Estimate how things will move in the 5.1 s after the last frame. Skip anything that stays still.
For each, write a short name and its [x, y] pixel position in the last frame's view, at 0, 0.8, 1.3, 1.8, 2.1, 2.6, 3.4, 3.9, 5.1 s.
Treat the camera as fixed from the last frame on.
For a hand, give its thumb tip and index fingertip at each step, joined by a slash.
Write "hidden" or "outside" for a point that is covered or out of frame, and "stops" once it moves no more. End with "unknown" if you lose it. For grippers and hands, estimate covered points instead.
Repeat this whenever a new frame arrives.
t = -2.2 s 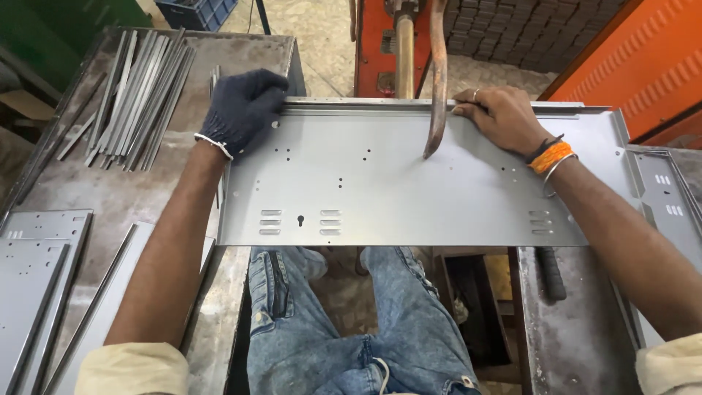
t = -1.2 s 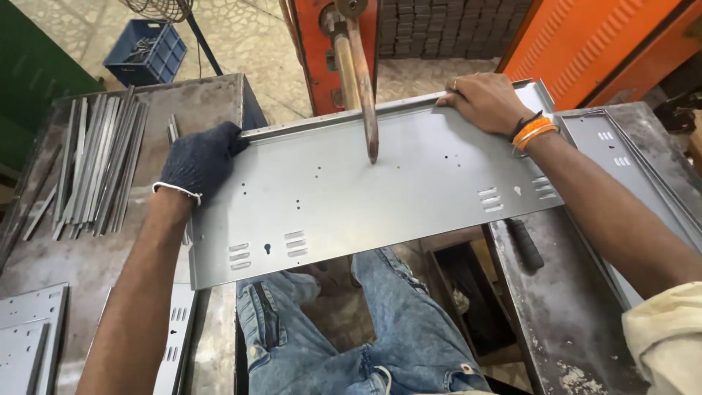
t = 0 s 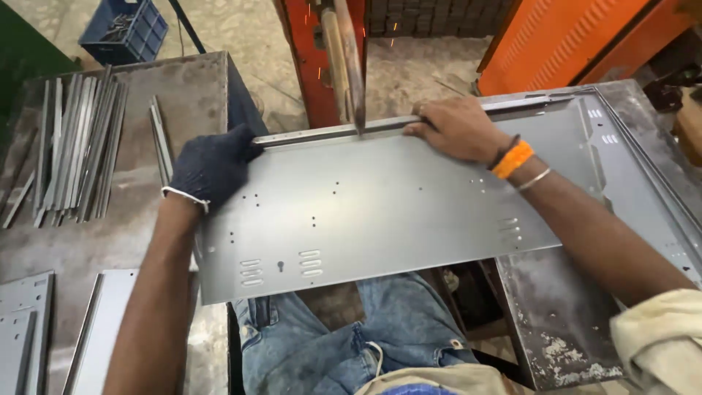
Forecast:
gray vented metal panel: [406, 203] [460, 201] [509, 189] [497, 187] [393, 202] [313, 222] [297, 233] [246, 253] [289, 294]
long square metal bar: [404, 121] [459, 132] [489, 112] [483, 107] [393, 125] [314, 138] [287, 145] [236, 165] [307, 226]
left hand: [254, 151]/[247, 145] [311, 148]/[300, 148] [330, 101]/[338, 98] [341, 123]/[337, 117] [250, 159]/[236, 151] [288, 160]/[276, 145] [339, 143]/[310, 149] [283, 164]/[256, 168] [325, 238]/[302, 231]
right hand: [412, 130]/[431, 123] [457, 136]/[468, 130] [494, 117]/[513, 110] [484, 119]/[505, 110] [437, 121]/[446, 107] [400, 127]/[418, 128] [388, 129]/[398, 122] [411, 130]/[388, 123] [390, 203]/[392, 183]

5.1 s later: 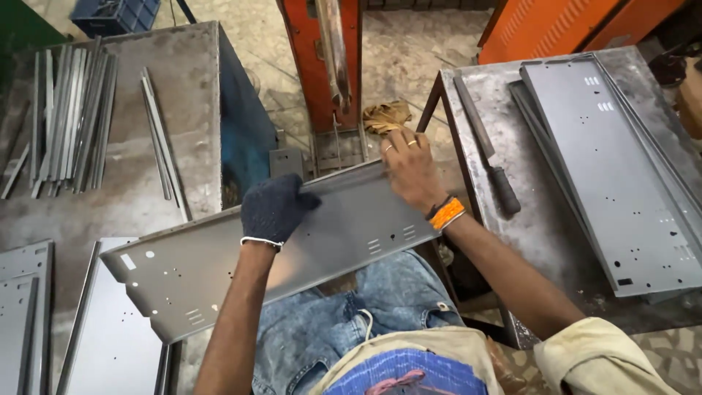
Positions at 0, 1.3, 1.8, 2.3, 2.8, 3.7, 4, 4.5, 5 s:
gray vented metal panel: [283, 250] [123, 341] outside [156, 280] stops
gray vented metal panel: [616, 173] [616, 173] [616, 173] [616, 173] [616, 173] [567, 171] [538, 137] [399, 140] [365, 108]
long square metal bar: [302, 189] [315, 196] [229, 232] [382, 184] [606, 181] [545, 116] [598, 99] [452, 79] [462, 55]
left hand: [319, 200]/[297, 194] [74, 309]/[67, 324] [116, 293]/[111, 283] [331, 176]/[341, 178] [488, 159]/[491, 164] [525, 180]/[523, 160] [477, 163]/[477, 133] [336, 169]/[333, 142] [264, 120]/[236, 74]
right hand: [383, 168]/[385, 147] [350, 202]/[356, 200] [263, 226]/[272, 221] [380, 194]/[391, 184] [573, 170]/[594, 167] [549, 132]/[556, 133] [591, 116]/[577, 118] [444, 100]/[439, 92] [446, 66]/[446, 58]

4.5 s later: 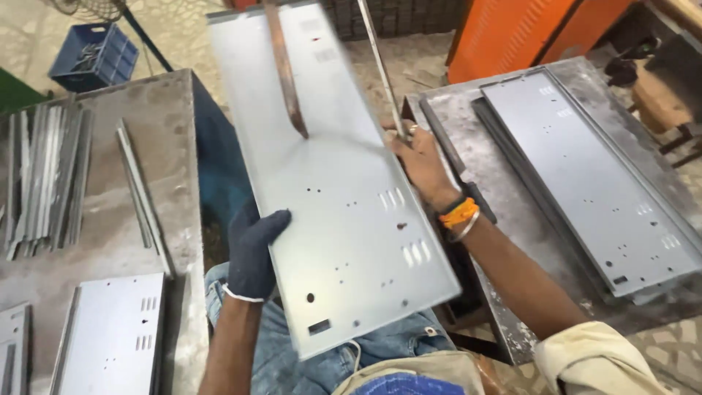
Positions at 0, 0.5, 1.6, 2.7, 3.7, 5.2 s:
gray vented metal panel: [329, 187] [312, 162] [324, 157] [337, 156] [322, 170] [323, 159]
long square metal bar: [395, 115] [398, 94] [307, 84] [325, 79] [308, 91] [292, 94]
thin metal strip: hidden hidden hidden [128, 199] [285, 141] [293, 100]
left hand: [283, 214]/[281, 186] [213, 170]/[184, 128] [161, 130]/[162, 130] [163, 249]/[161, 252] [163, 183]/[150, 180] [124, 126]/[135, 110]
right hand: [389, 136]/[385, 127] [385, 105]/[384, 97] [319, 91]/[330, 81] [320, 82]/[323, 75] [308, 88]/[317, 82] [324, 90]/[326, 89]

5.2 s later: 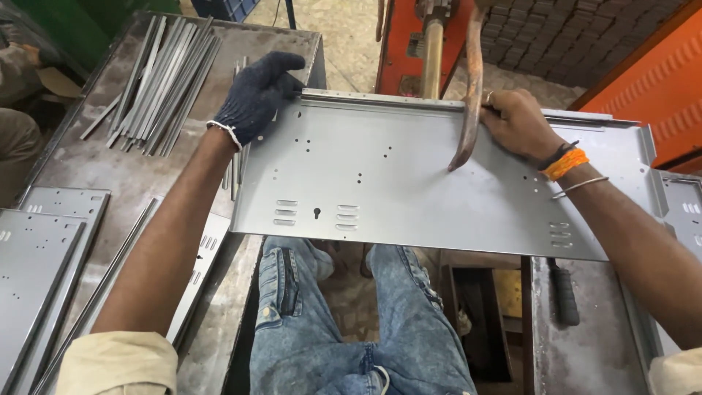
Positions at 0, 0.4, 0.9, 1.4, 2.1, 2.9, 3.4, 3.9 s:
gray vented metal panel: [439, 178] [440, 178] [440, 192] [441, 235] [482, 251] [551, 257] [583, 270] [453, 240]
long square metal bar: [452, 106] [460, 106] [474, 117] [464, 149] [511, 164] [569, 171] [602, 189] [495, 158]
thin metal strip: [450, 112] [457, 112] [470, 123] [461, 156] [507, 169] [564, 177] [597, 193] [493, 164]
left hand: [285, 77]/[299, 64] [311, 92]/[315, 75] [307, 107]/[311, 100] [311, 144]/[306, 131] [349, 149]/[345, 142] [415, 134]/[410, 134] [434, 117]/[441, 134] [339, 141]/[336, 127]
right hand: [480, 113]/[481, 112] [481, 111]/[477, 109] [474, 119]/[489, 121] [474, 158]/[490, 159] [513, 172]/[520, 164] [560, 177]/[584, 172] [593, 187]/[615, 179] [526, 173]/[540, 159]

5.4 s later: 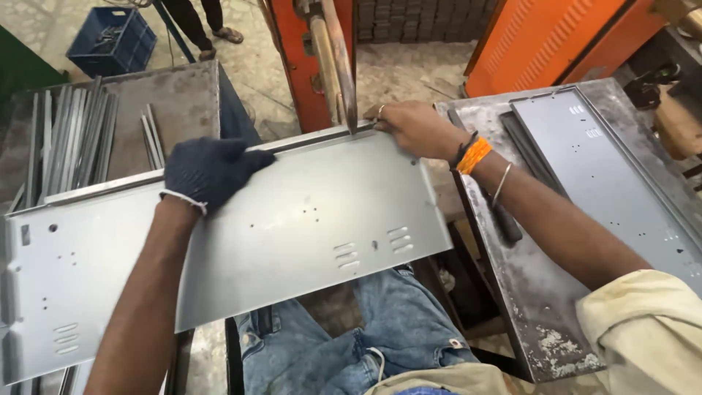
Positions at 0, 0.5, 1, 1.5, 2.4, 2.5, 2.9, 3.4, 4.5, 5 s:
gray vented metal panel: [230, 247] [242, 223] [297, 283] [293, 296] [131, 390] outside [132, 322] stops
gray vented metal panel: [609, 181] [609, 181] [609, 181] [609, 181] [609, 181] [609, 181] [609, 181] [609, 181] [550, 182] [402, 165]
long square metal bar: [219, 160] [228, 155] [302, 206] [310, 229] [392, 195] [372, 205] [334, 240] [545, 227] [605, 139] [453, 107]
thin metal strip: [219, 167] [228, 164] [295, 210] [294, 235] [68, 373] [42, 381] [83, 337] stops
left hand: [274, 159]/[249, 163] [273, 154]/[244, 163] [317, 214]/[284, 219] [321, 249]/[299, 233] [88, 353]/[87, 348] [55, 373]/[51, 374] [247, 273]/[247, 258] [489, 222]/[485, 216] [491, 219]/[490, 192] [366, 229]/[351, 197]
right hand: [386, 126]/[386, 124] [392, 111]/[378, 111] [412, 182]/[397, 163] [388, 204]/[378, 184] [420, 205]/[427, 201] [401, 213]/[407, 208] [372, 250]/[381, 250] [544, 229]/[544, 219] [593, 154]/[585, 165] [444, 138]/[435, 124]

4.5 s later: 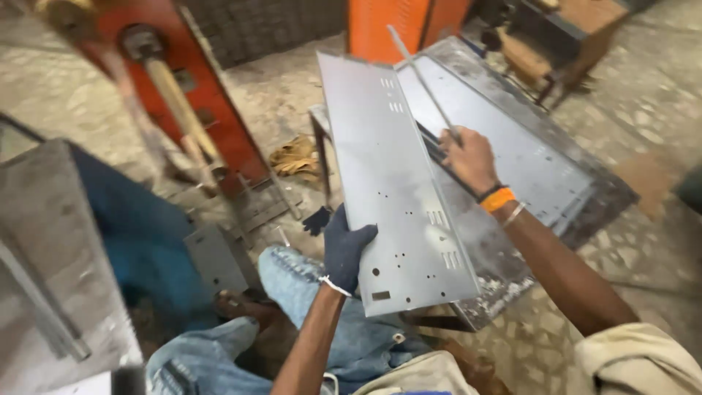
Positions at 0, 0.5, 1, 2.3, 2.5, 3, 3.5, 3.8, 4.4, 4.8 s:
gray vented metal panel: [393, 187] [201, 247] [165, 247] [154, 233] [147, 229] [128, 227] [133, 225] [142, 221] [145, 220] [165, 227]
long square metal bar: [444, 118] [291, 139] [334, 113] [181, 141] [212, 127] [208, 126] [202, 125] [203, 124] [216, 124] [186, 137]
thin metal strip: hidden hidden hidden hidden [7, 303] [7, 303] [7, 303] [2, 307] outside outside
left hand: [373, 229]/[366, 202] [227, 307]/[208, 273] [80, 278]/[32, 254] outside outside [83, 356]/[79, 361] [34, 365]/[30, 376] [44, 356]/[37, 368] [73, 346]/[72, 352] outside
right hand: [440, 134]/[440, 144] [293, 172]/[284, 159] [309, 118]/[304, 109] [195, 138]/[200, 132] [196, 138]/[205, 129] [204, 134]/[211, 123] [198, 134]/[206, 121] [199, 132]/[207, 122] [206, 132]/[211, 122] [185, 135]/[194, 129]

